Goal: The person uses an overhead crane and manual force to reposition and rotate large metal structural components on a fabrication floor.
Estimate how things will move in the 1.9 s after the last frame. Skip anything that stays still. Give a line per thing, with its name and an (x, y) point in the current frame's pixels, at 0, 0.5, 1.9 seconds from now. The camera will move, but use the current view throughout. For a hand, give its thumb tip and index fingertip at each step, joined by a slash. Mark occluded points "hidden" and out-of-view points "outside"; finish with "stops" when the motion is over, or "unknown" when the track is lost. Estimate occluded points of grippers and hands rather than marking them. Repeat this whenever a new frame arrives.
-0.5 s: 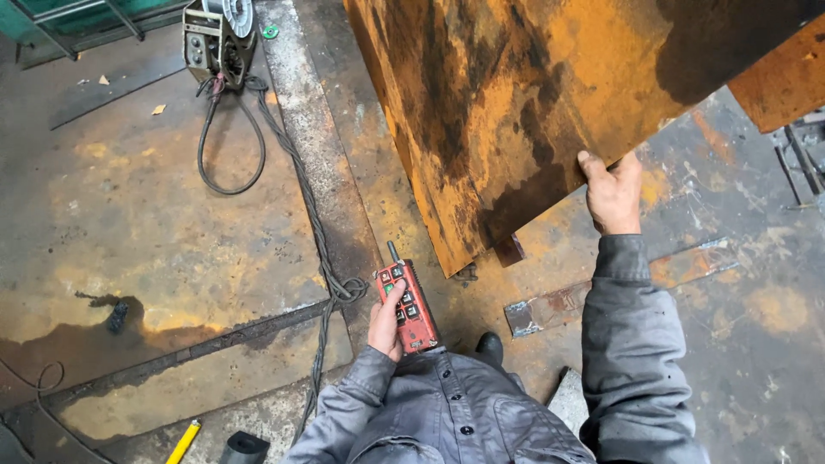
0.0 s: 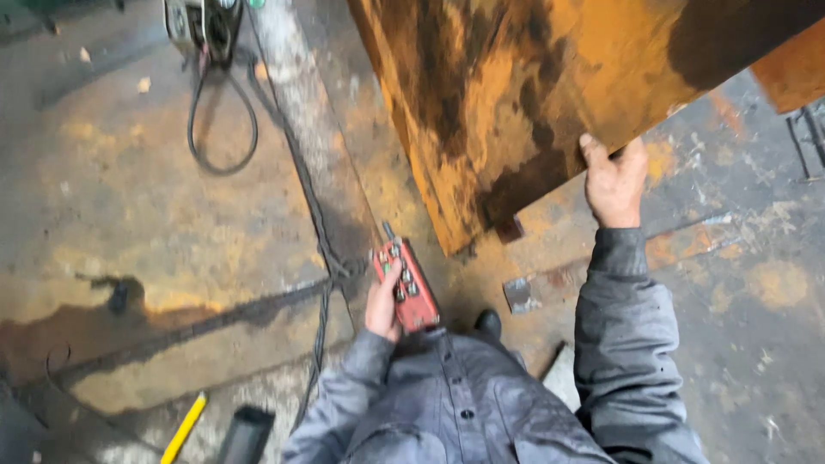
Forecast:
red crane remote control: (405, 285) (396, 240) (403, 238)
left hand: (396, 265)/(406, 263) (390, 233)/(388, 215) (403, 234)/(398, 211)

